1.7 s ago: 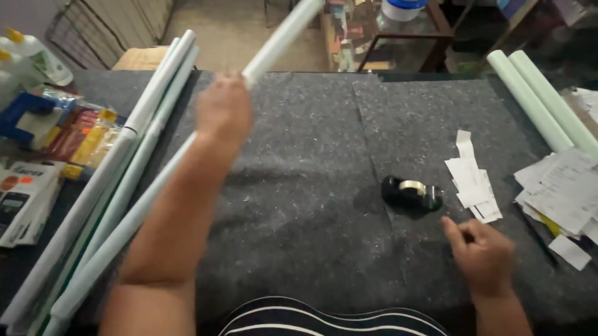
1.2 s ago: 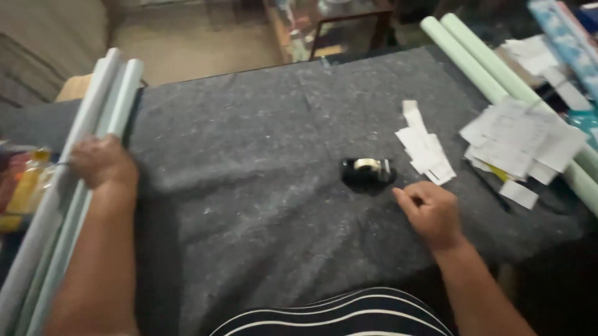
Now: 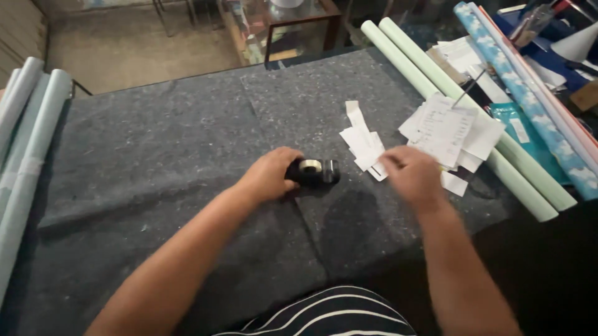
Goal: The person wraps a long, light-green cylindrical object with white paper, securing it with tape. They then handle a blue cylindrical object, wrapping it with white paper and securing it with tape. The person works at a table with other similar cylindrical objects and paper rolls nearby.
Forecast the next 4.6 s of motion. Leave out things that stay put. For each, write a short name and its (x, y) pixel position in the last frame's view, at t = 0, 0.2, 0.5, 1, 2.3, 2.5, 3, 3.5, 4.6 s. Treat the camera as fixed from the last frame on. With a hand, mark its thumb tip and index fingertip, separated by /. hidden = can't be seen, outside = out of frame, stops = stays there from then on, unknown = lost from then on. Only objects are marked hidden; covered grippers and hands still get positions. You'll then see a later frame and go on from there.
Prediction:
light green paper roll: (458, 96) (458, 96) (455, 95) (544, 35) (155, 119) (150, 122) (153, 120) (153, 119) (111, 127)
black tape dispenser: (313, 172) (315, 162) (317, 158) (305, 154) stops
left hand: (299, 186)/(302, 151) (290, 157)/(314, 142) (291, 160)/(309, 130) (266, 172)/(269, 140) (144, 100)/(148, 107) (152, 101)/(156, 108) (158, 101)/(162, 108) (161, 102)/(165, 109) (83, 150)/(97, 138)
right hand: (383, 158)/(384, 158) (506, 138)/(507, 134) (516, 160)/(524, 146) (544, 104)/(562, 91) (260, 189)/(259, 181) (250, 191)/(245, 184) (245, 189)/(241, 188) (249, 183)/(245, 189) (293, 170)/(297, 176)

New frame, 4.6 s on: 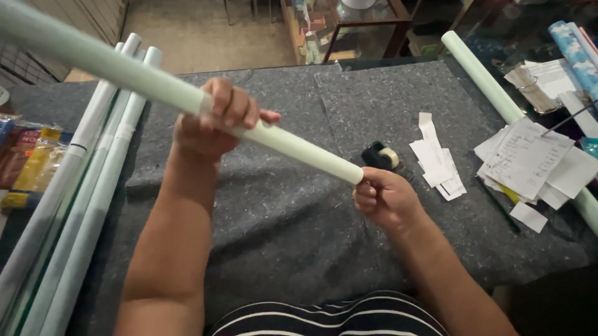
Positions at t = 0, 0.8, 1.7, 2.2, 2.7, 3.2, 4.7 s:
light green paper roll: (210, 105) (221, 90) (228, 100) (232, 98) (233, 95) (237, 99) (246, 105)
left hand: (205, 125)/(213, 115) (206, 64)/(217, 79) (233, 95)/(229, 96) (245, 83)/(238, 93) (249, 84)/(238, 94) (253, 86)/(242, 97) (258, 88)/(245, 98)
right hand: (362, 172)/(366, 179) (360, 164)/(365, 163) (359, 149)/(360, 134) (370, 159)/(358, 144) (357, 166)/(352, 152) (355, 175)/(350, 170) (353, 184)/(347, 187)

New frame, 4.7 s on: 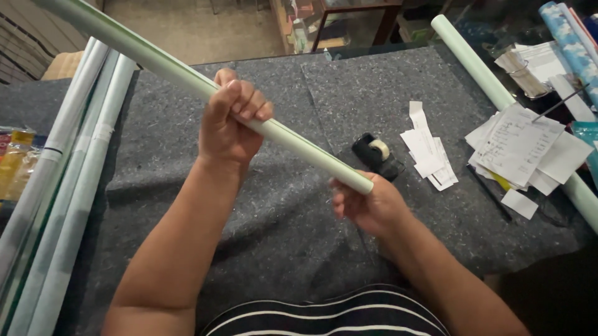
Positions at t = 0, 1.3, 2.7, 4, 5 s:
light green paper roll: (228, 101) (236, 103) (236, 108) (214, 113) (177, 108)
left hand: (239, 83)/(226, 94) (250, 86)/(238, 100) (243, 97)/(232, 104) (148, 52)/(160, 81) (63, 53)/(92, 87)
right hand: (344, 179)/(338, 182) (370, 179)/(354, 170) (369, 185)/(345, 192) (374, 194)/(367, 182) (375, 194)/(365, 182)

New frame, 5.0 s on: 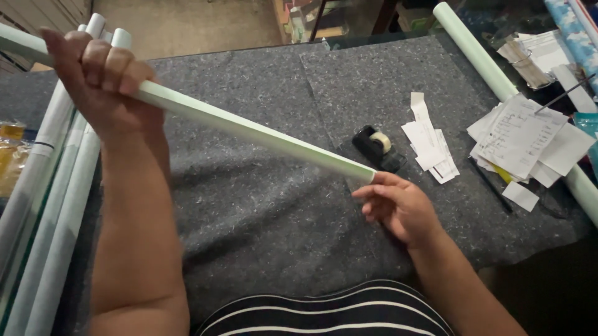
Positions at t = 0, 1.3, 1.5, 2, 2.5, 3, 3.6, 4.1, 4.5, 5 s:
light green paper roll: (173, 101) (199, 109) (216, 106) (226, 107) (233, 107) (249, 109) (268, 119) (268, 114) stops
white paper strip: hidden hidden hidden (430, 108) (476, 122) (362, 109) (271, 94) (281, 96) stops
left hand: (50, 42)/(82, 78) (188, 72)/(196, 76) (216, 79)/(224, 87) (226, 89)/(232, 94) (236, 88)/(245, 96) (253, 92)/(257, 95) (284, 110)/(265, 91) (283, 111)/(269, 93) (274, 94)/(273, 89) (273, 95)/(279, 97)
right hand: (377, 188)/(366, 175) (431, 139)/(439, 135) (446, 143)/(453, 139) (438, 143)/(447, 139) (490, 112)/(488, 110) (365, 102)/(372, 96) (268, 87)/(274, 81) (271, 89)/(280, 82) (282, 88)/(289, 80) (281, 88)/(290, 82)

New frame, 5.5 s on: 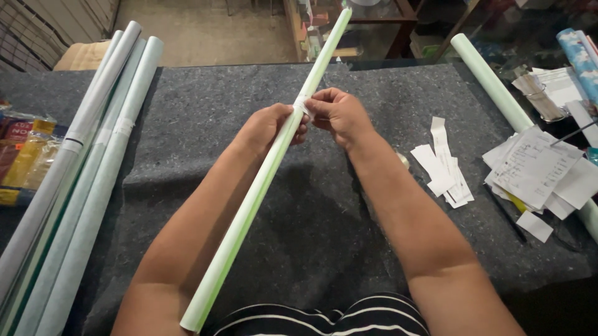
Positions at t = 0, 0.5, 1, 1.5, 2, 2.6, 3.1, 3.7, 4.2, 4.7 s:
light green paper roll: (292, 123) (293, 124) (293, 134) (285, 136) (284, 134) stops
black tape dispenser: (403, 162) (403, 162) (403, 162) (403, 162) (398, 169) (405, 164) (395, 156) (393, 157) stops
white paper strip: (303, 105) (303, 104) (306, 113) (296, 116) stops
left hand: (295, 108)/(308, 112) (293, 106)/(306, 116) (307, 111)/(307, 125) (297, 118)/(302, 128) stops
right hand: (301, 101)/(312, 98) (302, 94)/(304, 97) (302, 104)/(300, 109) (424, 143)/(426, 142) (415, 177)/(417, 176) (424, 172)/(425, 173) (418, 171)/(421, 167) (421, 171)/(425, 171) (430, 169)/(429, 167) (420, 174)/(422, 168)

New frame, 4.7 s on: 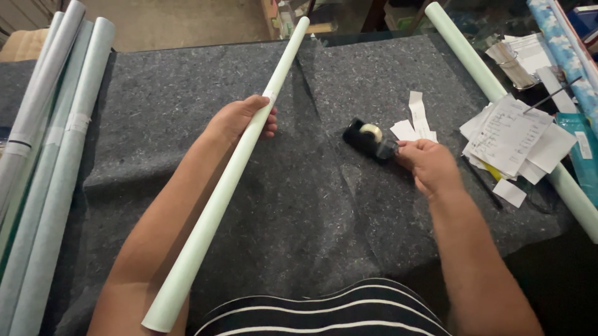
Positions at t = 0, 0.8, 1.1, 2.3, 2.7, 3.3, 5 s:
light green paper roll: (261, 118) (261, 124) (267, 127) (269, 127) (262, 115) (228, 105) (85, 149)
light green paper roll: (496, 91) (496, 91) (496, 91) (496, 91) (496, 91) (496, 91) outside
white paper strip: (270, 95) (279, 99) (283, 102) hidden (278, 89) (249, 71) hidden
left hand: (268, 100)/(275, 112) (278, 103)/(285, 114) (285, 108)/(289, 120) (289, 111)/(288, 121) (281, 94)/(286, 106) (252, 75)/(260, 89) (303, 143)/(289, 117)
right hand: (400, 152)/(401, 146) (412, 131)/(418, 134) (324, 102)/(324, 103) (278, 103)/(292, 111) (278, 84)/(291, 109) (316, 158)/(318, 157) outside

